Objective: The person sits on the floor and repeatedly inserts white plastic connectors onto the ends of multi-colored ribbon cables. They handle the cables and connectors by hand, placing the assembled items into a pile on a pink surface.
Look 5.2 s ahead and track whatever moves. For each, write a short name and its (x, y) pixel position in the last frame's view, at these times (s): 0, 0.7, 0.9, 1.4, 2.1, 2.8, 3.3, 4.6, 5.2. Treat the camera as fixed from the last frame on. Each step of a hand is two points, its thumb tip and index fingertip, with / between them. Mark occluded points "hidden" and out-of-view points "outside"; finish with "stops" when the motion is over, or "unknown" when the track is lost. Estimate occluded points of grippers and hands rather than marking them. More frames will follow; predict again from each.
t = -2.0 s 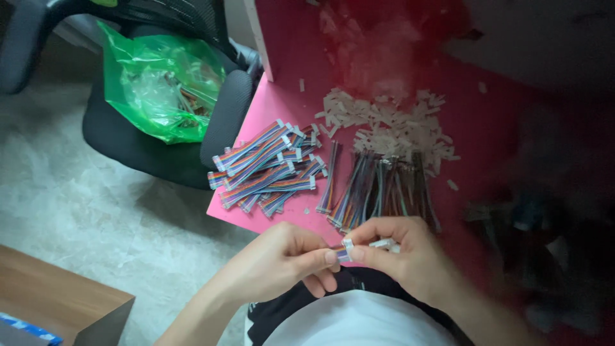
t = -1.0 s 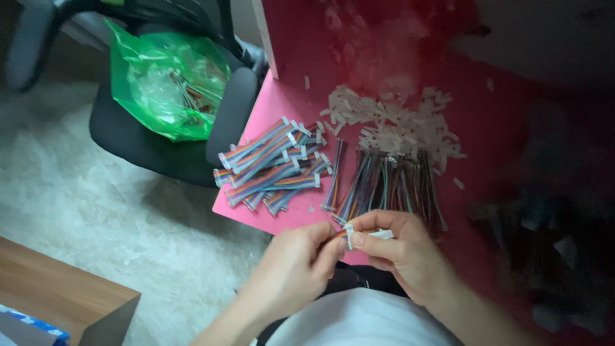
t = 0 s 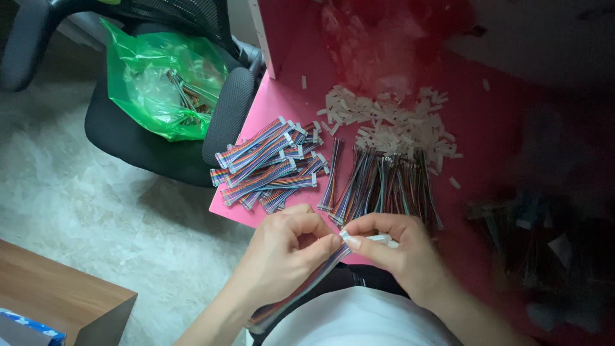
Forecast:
rainbow ribbon cable: (304, 286) (273, 155) stops
rainbow ribbon cable: (331, 176) (331, 176) (346, 184) (336, 179) (313, 194) (332, 262) (305, 253) (299, 272) (299, 275)
handful of white plastic connectors: (382, 239) (397, 219) (372, 234) hidden hidden hidden (375, 228) hidden hidden
white plastic connector: (347, 239) (312, 139) stops
left hand: (336, 241)/(326, 241) (333, 211)/(315, 202) (333, 209)/(323, 205) (344, 223)/(357, 218) (302, 172)/(317, 175) (355, 226)/(365, 228) (335, 213)/(347, 214) (347, 254)/(348, 266) (348, 251)/(351, 262)
right hand: (352, 241)/(345, 237) (389, 194)/(375, 201) (357, 211)/(347, 219) (347, 231)/(349, 248) (343, 249)/(340, 265) (367, 198)/(350, 218) (376, 206)/(353, 195) (370, 242)/(351, 237) (367, 243)/(347, 239)

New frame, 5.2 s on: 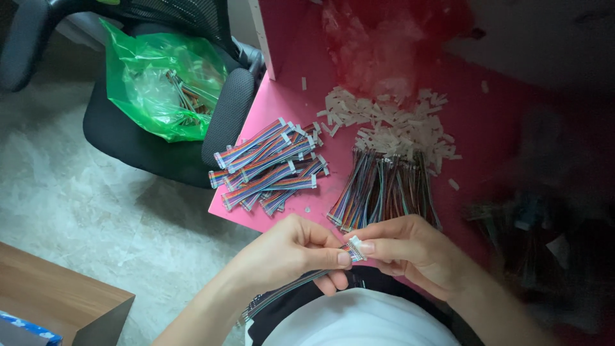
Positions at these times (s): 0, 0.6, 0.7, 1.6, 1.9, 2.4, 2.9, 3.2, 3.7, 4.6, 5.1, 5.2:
rainbow ribbon cable: (298, 282) (289, 283) (293, 284) (294, 188) (281, 171) stops
rainbow ribbon cable: hidden hidden hidden hidden hidden (362, 193) (360, 187) (357, 208) (344, 188) (322, 216) (326, 211) (328, 217)
handful of white plastic connectors: hidden (385, 243) (393, 242) (413, 214) (418, 206) (406, 231) (391, 259) (381, 266) hidden hidden hidden hidden
white plastic connector: (357, 247) (344, 243) (349, 243) (333, 184) (322, 174) stops
left hand: (347, 255)/(350, 267) (346, 256)/(344, 264) (341, 251)/(347, 261) (315, 189)/(315, 196) (337, 216)/(323, 197) (342, 215)/(334, 210) (353, 230)/(364, 214) (347, 226)/(361, 220) (355, 231)/(368, 230) (299, 162)/(316, 170) (312, 167)/(327, 167) (313, 173)/(328, 170)
right hand: (366, 247)/(346, 243) (348, 252)/(344, 249) (354, 248)/(347, 243) (376, 205)/(370, 201) (410, 181)/(398, 184) (371, 221)/(360, 214) (376, 237)/(373, 258) (376, 235)/(360, 267) (354, 254)/(355, 274) (351, 269)/(335, 285) (349, 271)/(330, 278) (354, 265)/(333, 257)

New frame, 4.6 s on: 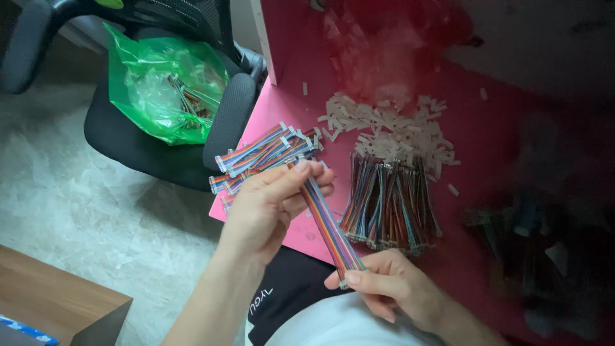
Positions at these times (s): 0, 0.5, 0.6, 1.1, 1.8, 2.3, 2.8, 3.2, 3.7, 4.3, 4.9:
rainbow ribbon cable: (324, 221) (328, 216) (329, 222) (338, 262) (341, 268) (338, 270) (333, 281) (316, 263) (311, 280) (312, 285) (304, 290)
handful of white plastic connectors: hidden hidden hidden hidden hidden hidden hidden (368, 242) (374, 254) (378, 249) hidden
white plastic connector: hidden hidden hidden hidden hidden hidden hidden hidden (360, 225) (367, 254) (366, 256)
left hand: (301, 167)/(318, 176) (315, 172)/(329, 172) (315, 178)/(330, 175) (361, 233)/(369, 240) (363, 239)/(368, 247) (363, 237)/(372, 243) (367, 244)/(371, 254) (346, 224)/(358, 226) (342, 247)/(356, 247) (352, 260)/(364, 264) (348, 269)/(353, 278)
right hand: (352, 275)/(335, 290) (350, 276)/(331, 283) (354, 271)/(334, 262) (368, 202)/(358, 215) (369, 200)/(348, 219) (378, 199)/(351, 222) (364, 211)/(348, 214) (379, 219)/(356, 207) (368, 235)/(343, 221) (371, 257)/(346, 243) (377, 253)/(361, 249)

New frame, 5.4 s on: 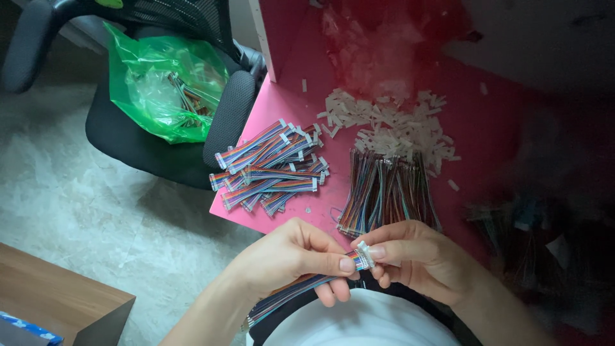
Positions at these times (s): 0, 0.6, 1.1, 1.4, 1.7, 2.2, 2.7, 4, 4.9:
rainbow ribbon cable: (304, 285) (303, 283) (302, 280) (303, 283) (307, 278) (316, 270) (320, 254) (289, 163) (289, 163)
rainbow ribbon cable: hidden hidden hidden hidden hidden hidden hidden (341, 184) (338, 259)
handful of white plastic connectors: hidden hidden hidden (399, 243) (398, 239) (391, 248) (388, 235) hidden hidden
white plastic connector: (366, 254) (367, 254) (366, 253) (363, 250) (365, 247) (354, 247) (355, 234) hidden (336, 150)
left hand: (349, 262)/(353, 274) (351, 262)/(353, 273) (352, 264)/(353, 274) (355, 263)/(353, 273) (358, 261)/(355, 270) (343, 252)/(344, 268) (348, 239)/(343, 256) (365, 240)/(382, 231) (366, 230)/(368, 241)
right hand: (378, 250)/(361, 248) (378, 252)/(360, 251) (376, 252)/(361, 250) (371, 251)/(359, 251) (375, 243)/(364, 244) (362, 250)/(355, 245) (364, 234)/(356, 231) (363, 245)/(360, 260) (369, 193)/(346, 211)

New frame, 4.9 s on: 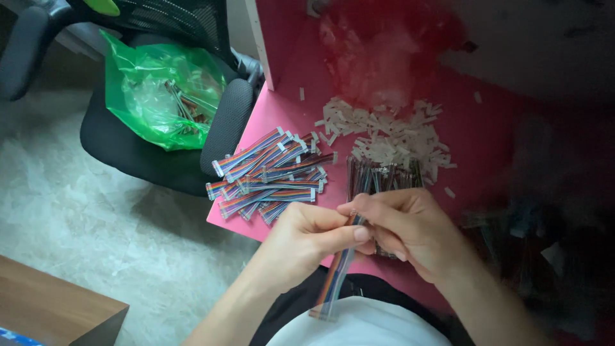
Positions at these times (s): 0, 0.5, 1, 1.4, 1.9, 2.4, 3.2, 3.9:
rainbow ribbon cable: (339, 264) (342, 271) (337, 270) (315, 266) (323, 287) (309, 295) (304, 289) (302, 291)
handful of white plastic connectors: hidden hidden hidden (370, 227) hidden hidden hidden (392, 248)
white plastic connector: hidden hidden hidden (367, 225) (364, 246) (374, 265) (367, 261) (360, 250)
left hand: (367, 235)/(369, 246) (362, 238)/(370, 241) (363, 230)/(374, 238) (342, 226)/(354, 232) (362, 260)/(372, 263) (356, 274)/(360, 285) (354, 272)/(356, 281) (357, 263)/(356, 271)
right hand: (370, 198)/(347, 216) (379, 203)/(352, 222) (366, 206)/(350, 212) (381, 223)/(360, 196) (379, 248)/(362, 234) (385, 265)/(365, 260) (376, 258)/(359, 253) (362, 257)/(352, 254)

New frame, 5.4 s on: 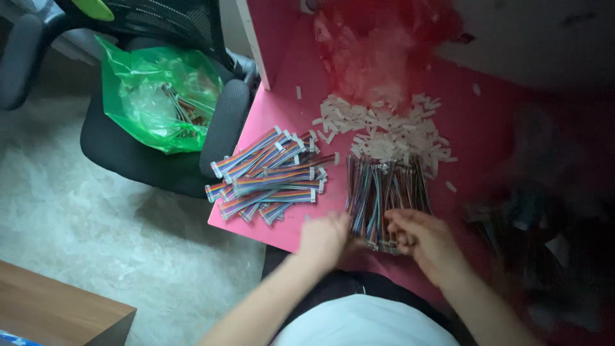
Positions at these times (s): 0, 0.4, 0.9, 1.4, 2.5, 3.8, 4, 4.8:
rainbow ribbon cable: (360, 199) (362, 201) (355, 206) (341, 196) (328, 269) (335, 258) (340, 252) (317, 272)
handful of white plastic connectors: hidden (383, 254) (384, 267) hidden hidden hidden hidden (377, 226)
left hand: (359, 244)/(341, 226) (362, 243)/(358, 251) (352, 222)/(346, 230) (354, 241)/(367, 238) (356, 231)/(364, 234) (355, 229)/(367, 228) (354, 231)/(356, 221) (342, 231)/(355, 232)
right hand: (400, 216)/(390, 215) (375, 229)/(370, 240) (374, 241)/(365, 267) (361, 254)/(355, 265) (366, 208)/(354, 222) (369, 211)/(357, 216) (370, 211)/(355, 215) (386, 224)/(362, 196)

